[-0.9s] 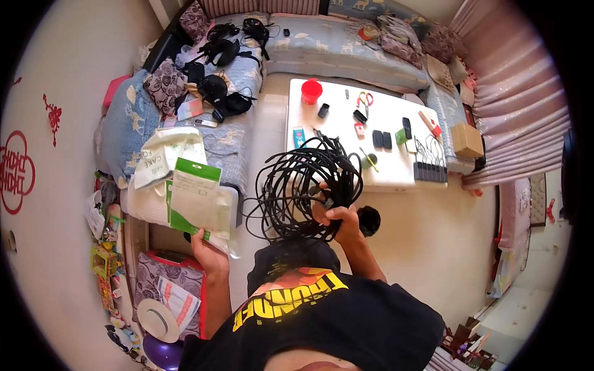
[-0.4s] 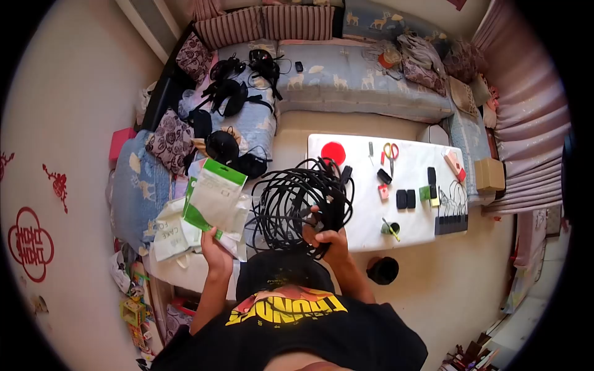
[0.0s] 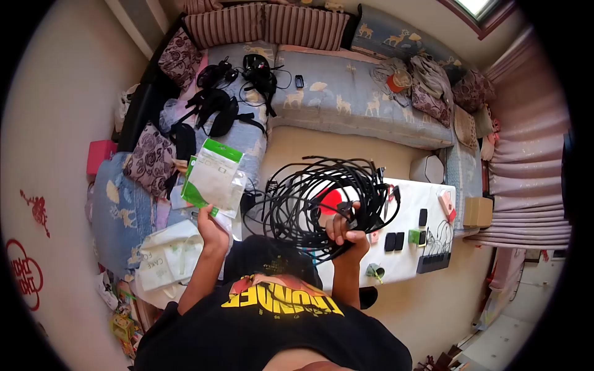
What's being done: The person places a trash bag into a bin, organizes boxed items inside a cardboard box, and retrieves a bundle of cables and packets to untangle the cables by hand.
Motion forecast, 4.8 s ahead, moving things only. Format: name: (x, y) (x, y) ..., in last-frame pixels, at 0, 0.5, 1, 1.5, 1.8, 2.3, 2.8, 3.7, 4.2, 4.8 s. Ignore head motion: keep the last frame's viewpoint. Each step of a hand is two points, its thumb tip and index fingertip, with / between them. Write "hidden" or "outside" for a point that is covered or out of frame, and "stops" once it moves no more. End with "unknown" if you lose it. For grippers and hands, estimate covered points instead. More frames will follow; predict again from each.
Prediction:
green and white plastic packets: (215, 184) (225, 91) (245, 83) (296, 91) (314, 94) (334, 84) (333, 77) stops
tangled bundle of black cables: (327, 206) (345, 37) outside (275, 39) (289, 70) (302, 67) stops
thin coiled black cable: hidden hidden hidden hidden hidden hidden hidden (301, 43) (307, 41) (323, 64)
left hand: (210, 206)/(211, 194) (221, 97)/(226, 95) (252, 82)/(250, 84) (304, 90)/(298, 93) (323, 95)/(316, 99) (341, 81)/(336, 89) (339, 78)/(337, 84) (333, 64)/(326, 65) (317, 63)/(314, 73) (332, 74)/(329, 72)
right hand: (352, 236)/(353, 202) (376, 48)/(378, 40) outside (286, 42)/(283, 40) (302, 71)/(295, 70) (314, 76)/(303, 78) (304, 75)/(303, 77) (298, 34)/(300, 37) (304, 26)/(308, 29) (298, 38)/(302, 40)

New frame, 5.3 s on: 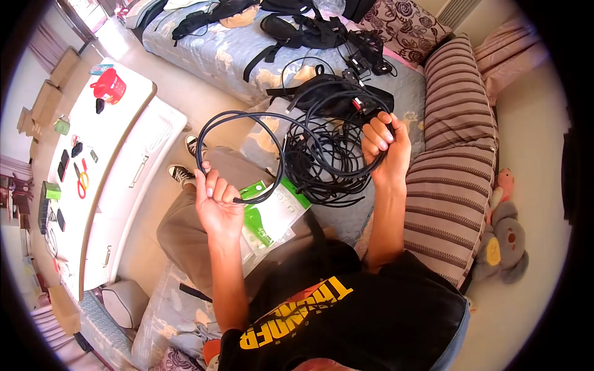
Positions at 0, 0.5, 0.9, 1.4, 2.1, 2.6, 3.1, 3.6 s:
thin coiled black cable: (241, 157) (186, 150) (169, 162) (148, 228) (153, 230) (175, 226) (162, 253) (187, 268)
coiled black cable with strap: (347, 132) (316, 165) (286, 178) (274, 151) (322, 142) (290, 162) (255, 167) (238, 178)
left hand: (194, 171)/(204, 166) (160, 177)/(160, 173) (163, 175)/(163, 177) (160, 189)/(157, 190) (156, 184)/(154, 192) (173, 181)/(174, 181) (150, 215)/(166, 196) (162, 266)/(162, 255)
right hand: (393, 114)/(389, 123) (346, 127)/(343, 139) (319, 137)/(313, 153) (316, 128)/(306, 138) (357, 120)/(347, 126) (332, 127)/(317, 136) (305, 131)/(285, 141) (284, 137)/(267, 148)

